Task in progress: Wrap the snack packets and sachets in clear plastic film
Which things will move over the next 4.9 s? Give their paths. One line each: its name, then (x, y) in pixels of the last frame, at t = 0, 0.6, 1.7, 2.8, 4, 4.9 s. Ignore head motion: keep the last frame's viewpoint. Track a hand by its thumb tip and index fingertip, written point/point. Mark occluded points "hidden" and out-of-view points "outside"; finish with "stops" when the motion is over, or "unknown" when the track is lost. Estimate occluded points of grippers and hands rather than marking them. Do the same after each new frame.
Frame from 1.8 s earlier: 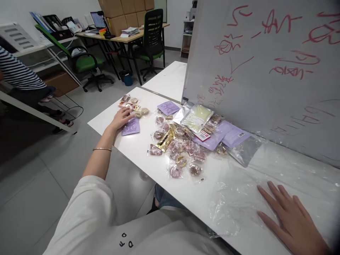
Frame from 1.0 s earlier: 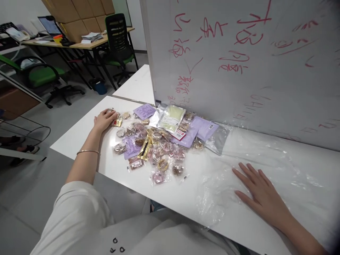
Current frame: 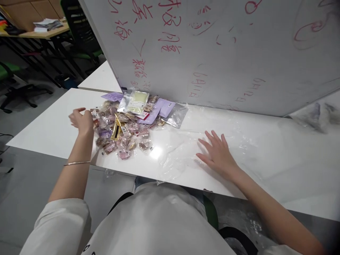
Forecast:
stack of purple sachets: (164, 108) (169, 101) (206, 152) (206, 152) (202, 149) (204, 150)
clear plastic film sheet: (197, 145) (197, 145) (204, 145) (206, 139) (201, 141) (204, 148)
right hand: (197, 152)/(197, 139) (179, 102)/(174, 104) (229, 175)/(220, 171) (234, 172)/(225, 162) (228, 146)/(236, 151) (234, 152)/(231, 153)

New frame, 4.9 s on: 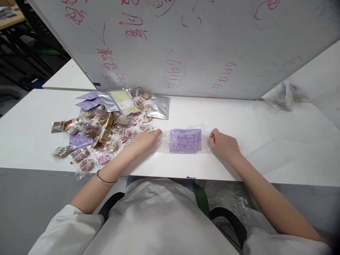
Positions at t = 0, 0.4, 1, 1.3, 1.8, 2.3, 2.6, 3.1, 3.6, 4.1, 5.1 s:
stack of purple sachets: (185, 140) (183, 141) (186, 141) (181, 139) (183, 144) (209, 154) (325, 120) outside hidden hidden hidden
clear plastic film sheet: (185, 139) (184, 139) (192, 138) (179, 139) (182, 141) (211, 152) (330, 114) outside hidden hidden hidden
crinkled clear plastic film sheet: hidden hidden hidden hidden hidden hidden hidden (321, 126) (262, 104) (189, 130) (201, 130)
left hand: (154, 137)/(158, 136) (166, 150)/(171, 145) (185, 161)/(188, 144) (177, 157)/(180, 151) (177, 151)/(179, 137) (192, 154)/(196, 148) (184, 140)/(186, 130) (188, 141)/(189, 131) (187, 140)/(187, 130) (165, 124)/(164, 127) (172, 144)/(172, 138)
right hand: (213, 139)/(211, 140) (209, 153)/(206, 147) (204, 140)/(204, 139) (180, 153)/(176, 139) (188, 151)/(180, 145) (210, 156)/(205, 148) (318, 129)/(322, 131) unknown

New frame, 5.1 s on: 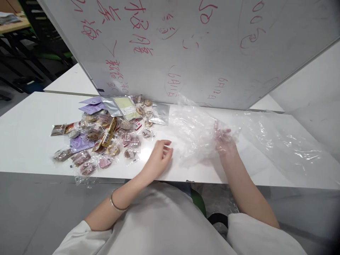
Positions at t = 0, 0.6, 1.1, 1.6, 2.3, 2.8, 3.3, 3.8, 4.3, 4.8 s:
crinkled clear plastic film sheet: (199, 135) (211, 144) (196, 144) (184, 141) (181, 142) (181, 142) (181, 142) (181, 142) (181, 142) (190, 144)
pink wrapped round snacks: hidden hidden (104, 162) (104, 162) (105, 157) (99, 151) (98, 151) (170, 146) (186, 149) (186, 149)
yellow wrapped round snack: hidden hidden hidden hidden hidden (116, 144) (116, 150) (152, 152) (195, 153) (195, 153)
left hand: (173, 148)/(173, 142) (192, 153)/(187, 160) (156, 131)/(151, 127) (145, 160)/(144, 150) (113, 157)/(102, 149) (106, 149)/(101, 144) (104, 151)/(103, 140) (167, 151)/(176, 145) (161, 181)/(170, 159) (145, 168)/(148, 169)
right hand: (207, 137)/(199, 127) (247, 122)/(225, 131) (228, 136)/(233, 136) (167, 160)/(168, 142) (143, 170)/(140, 150) (151, 178)/(146, 156) (125, 168)/(124, 156) (176, 151)/(172, 146) (195, 187)/(187, 177) (218, 154)/(212, 156)

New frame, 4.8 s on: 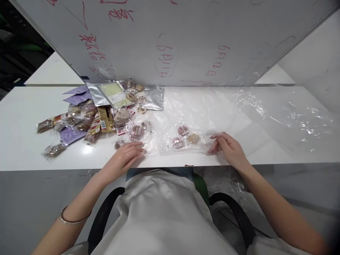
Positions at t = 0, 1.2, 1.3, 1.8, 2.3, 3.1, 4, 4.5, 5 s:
crinkled clear plastic film sheet: (186, 127) (189, 123) (187, 125) (182, 123) (185, 124) (180, 119) (175, 121) (166, 121) (180, 117)
pink wrapped round snacks: (181, 137) (183, 135) (182, 134) (172, 131) (177, 128) (174, 117) (169, 120) (163, 122) hidden
yellow wrapped round snack: (193, 139) (197, 140) (197, 139) (187, 131) (190, 127) (185, 120) (183, 121) (178, 123) hidden
left hand: (140, 157)/(144, 158) (155, 140)/(162, 141) (151, 137)/(154, 141) (148, 126)/(154, 120) (160, 130)/(165, 130) (155, 126)/(164, 120) (139, 127)/(133, 144) (150, 118)/(154, 117) (176, 133)/(184, 119)
right hand: (217, 136)/(211, 139) (209, 143)/(199, 136) (210, 140)/(200, 138) (201, 127)/(202, 124) (207, 134)/(199, 131) (202, 130)/(192, 124) (209, 121)/(220, 121) (181, 129)/(178, 124) (177, 121)/(181, 103)

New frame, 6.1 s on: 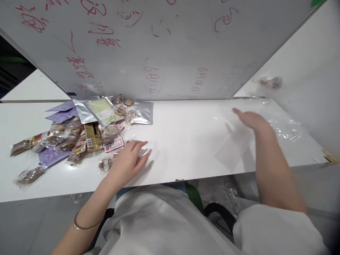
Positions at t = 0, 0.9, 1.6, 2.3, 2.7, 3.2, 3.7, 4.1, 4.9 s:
smooth clear plastic film sheet: (234, 138) (182, 147) (179, 131) (168, 147) (168, 147) (168, 147) (168, 147) (168, 147) (172, 154)
brown wrapped round snack: hidden (126, 156) (126, 156) (129, 160) (141, 152) (160, 153) (171, 154) (176, 154) (179, 161)
pinkish-brown wrapped round snack: hidden (115, 159) (115, 159) (115, 159) (115, 159) (118, 159) (122, 158) (165, 155) (162, 162)
left hand: (148, 153)/(148, 144) (152, 168)/(160, 151) (154, 171)/(161, 166) (133, 165)/(133, 151) (142, 157)/(146, 144) (143, 162)/(140, 150) (129, 158)/(123, 146) (173, 158)/(163, 143) (149, 165)/(154, 165)
right hand: (232, 107)/(238, 112) (167, 151)/(159, 150) (193, 83)/(199, 76) (171, 153)/(165, 139) (172, 157)/(173, 138) (167, 166)/(162, 153) (175, 158)/(173, 151) (182, 181)/(179, 160) (193, 167)/(191, 172)

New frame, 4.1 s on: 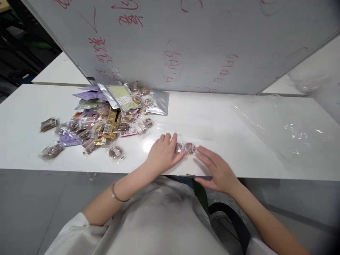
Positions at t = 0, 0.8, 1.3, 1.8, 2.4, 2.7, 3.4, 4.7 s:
smooth clear plastic film sheet: (183, 140) (185, 148) (185, 145) (185, 146) (185, 140) (185, 144) (186, 141) (190, 136)
brown wrapped round snack: (190, 148) (193, 155) (190, 154) (190, 154) (191, 145) (192, 149) (193, 143) (196, 136)
pinkish-brown wrapped round snack: (178, 148) (175, 155) (174, 146) (177, 151) (178, 144) (180, 148) (181, 140) (184, 135)
left hand: (187, 152)/(176, 136) (162, 155)/(166, 156) (167, 148)/(172, 146) (168, 155)/(177, 148) (169, 142)/(171, 136) (168, 148)/(174, 145) (170, 136)/(172, 133) (173, 135)/(178, 133)
right hand: (194, 176)/(193, 154) (208, 163)/(204, 169) (205, 149)/(204, 149) (202, 161)/(192, 152) (206, 145)/(200, 138) (207, 155)/(199, 148) (205, 143)/(204, 139) (205, 137)/(202, 129)

